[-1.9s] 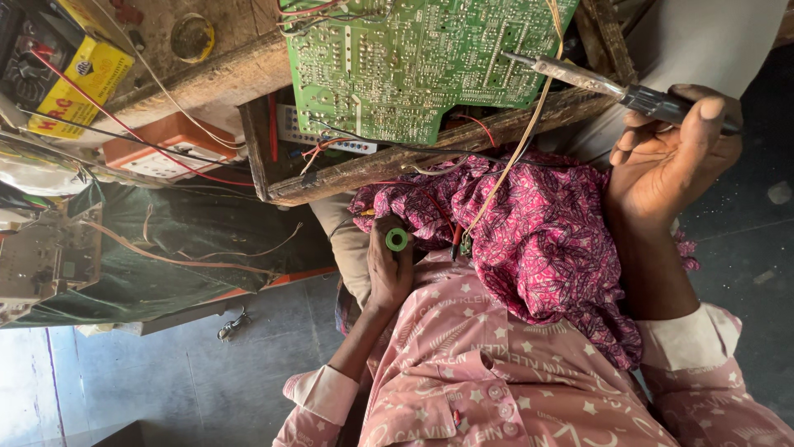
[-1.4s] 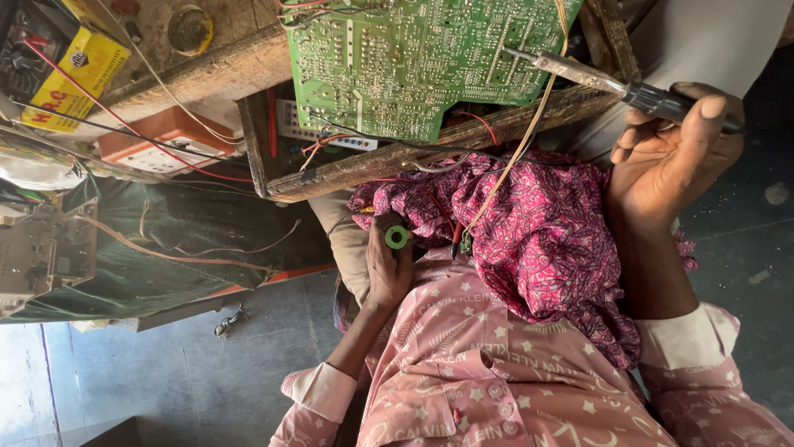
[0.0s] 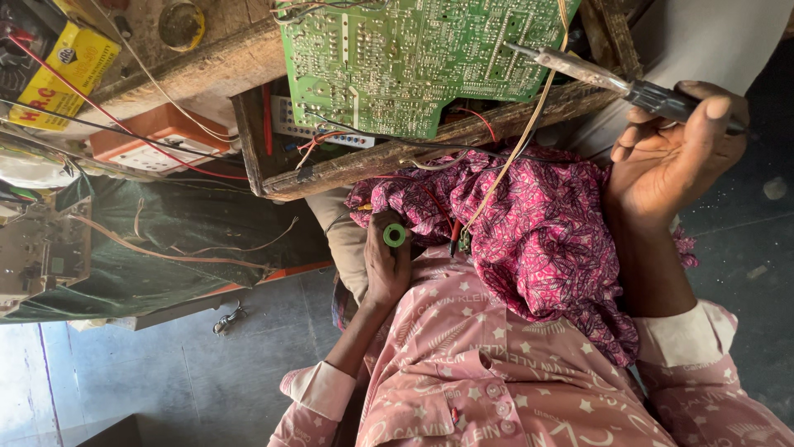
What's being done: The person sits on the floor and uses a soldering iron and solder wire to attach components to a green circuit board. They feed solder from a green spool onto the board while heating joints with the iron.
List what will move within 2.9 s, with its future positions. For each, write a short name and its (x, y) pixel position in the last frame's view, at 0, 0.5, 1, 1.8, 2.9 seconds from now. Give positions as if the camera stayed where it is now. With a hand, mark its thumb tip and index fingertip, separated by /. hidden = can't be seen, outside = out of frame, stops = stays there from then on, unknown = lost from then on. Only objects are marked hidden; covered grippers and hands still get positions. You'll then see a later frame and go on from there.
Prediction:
soldering iron with black handle: (629, 89) (628, 93) (626, 101) (613, 111) (611, 109)
right hand: (720, 108)/(676, 110) (717, 110)/(674, 111) (713, 120)/(673, 117) (706, 123)/(677, 118) (698, 121)/(674, 114)

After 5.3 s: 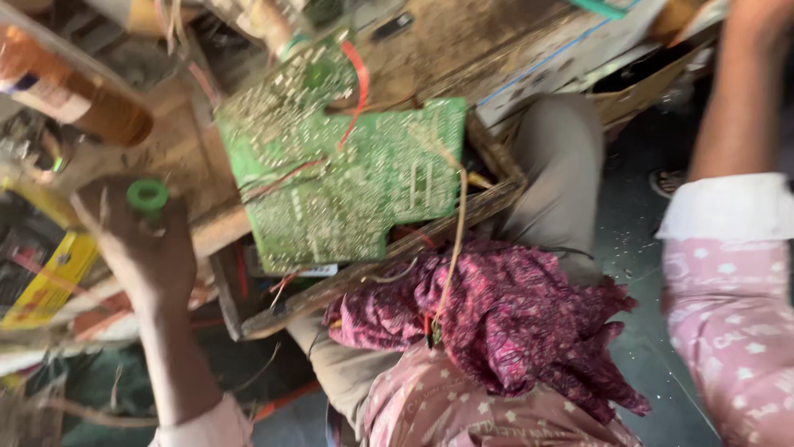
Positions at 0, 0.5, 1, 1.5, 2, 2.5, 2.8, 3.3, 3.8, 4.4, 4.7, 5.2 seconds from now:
green solder spool: (148, 199) hidden hidden hidden hidden hidden hidden hidden hidden (198, 174) stops
magenta patterned cloth: (502, 317) (502, 317) (502, 317) (449, 289) (459, 292) (482, 290) (486, 291) (472, 294) (496, 316) stops

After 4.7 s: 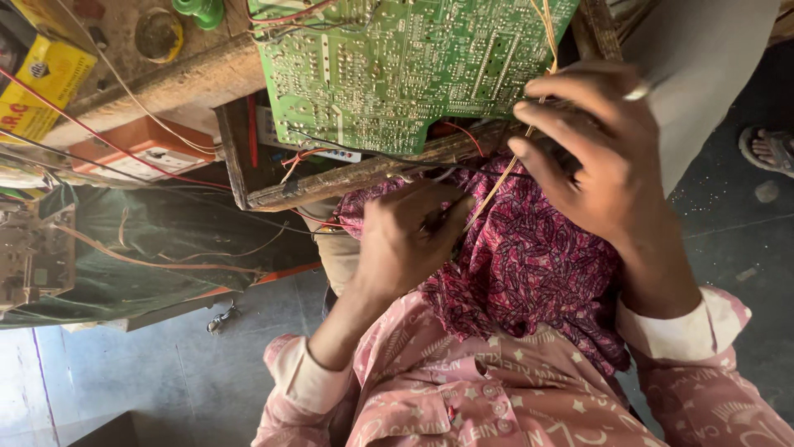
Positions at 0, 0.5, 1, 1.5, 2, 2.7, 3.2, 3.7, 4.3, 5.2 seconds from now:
beige test probe with black lead: hidden (538, 180) (586, 65) (540, 101) (559, 106) (440, 124) (528, 189) (610, 112) (612, 178) (545, 240)
magenta patterned cloth: (515, 255) (515, 255) (515, 255) (515, 255) (515, 255) (515, 255) (515, 255) (515, 255) (515, 255) (447, 260)
left hand: (468, 199)/(462, 196) (540, 202)/(535, 184) (515, 169)/(508, 126) (501, 168)/(515, 126) (511, 149)/(546, 84) (431, 145)/(420, 146) (498, 196)/(488, 177) (458, 164)/(458, 158) (378, 247)/(363, 245) (406, 271)/(400, 250)
right hand: (520, 143)/(530, 118) (545, 130)/(520, 117) (591, 112)/(593, 85) (572, 190)/(545, 163) (522, 173)/(531, 134) (535, 142)/(539, 116) (518, 210)/(520, 177) (584, 123)/(583, 99) (578, 141)/(597, 109) (517, 233)/(521, 214)

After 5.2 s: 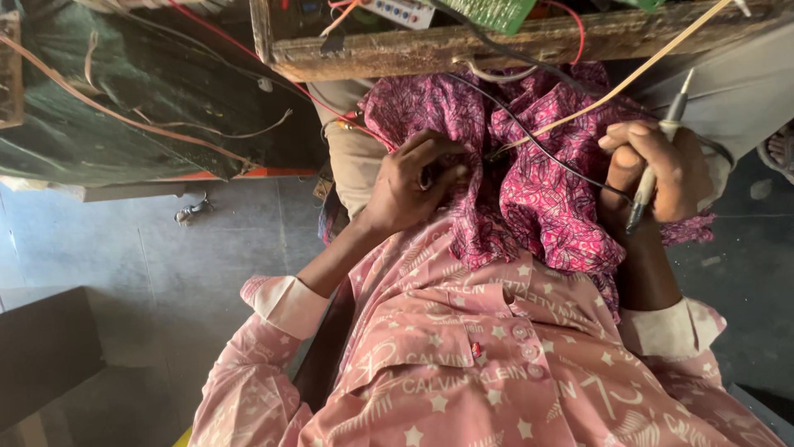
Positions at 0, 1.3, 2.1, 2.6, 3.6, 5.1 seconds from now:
beige test probe with black lead: (658, 155) (732, 33) (640, 65) (610, 40) (660, 40) (652, 20)
large green circuit board: (496, 10) outside outside outside outside outside
magenta patterned cloth: (515, 168) (539, 158) stops
grey remote control with blue buttons: (395, 9) (395, 9) outside outside outside outside
left hand: (460, 173)/(459, 149) (459, 36)/outside outside outside (512, 55)/(508, 18) (526, 41)/(512, 11)
right hand: (625, 143)/(637, 122) (673, 4)/outside (595, 40)/(629, 20) (570, 20)/outside (632, 5)/outside outside

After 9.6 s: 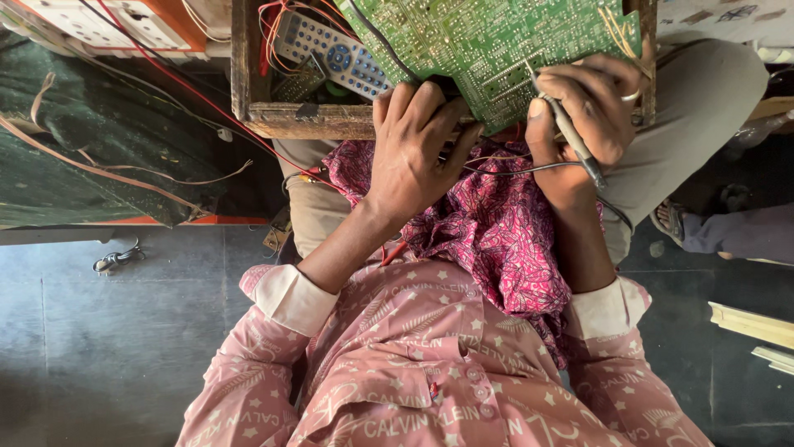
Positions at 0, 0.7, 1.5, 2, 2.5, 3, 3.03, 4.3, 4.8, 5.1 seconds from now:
beige test probe with black lead: (569, 132) (567, 130) (565, 135) (564, 137) (559, 138) (552, 142) (551, 144) (544, 163) stops
right hand: (535, 96)/(540, 78) (533, 94)/(540, 77) (526, 99)/(537, 79) (526, 101)/(532, 85) (524, 104)/(531, 87) (516, 108)/(525, 90) (522, 106)/(533, 85) (513, 126)/(522, 112) stops

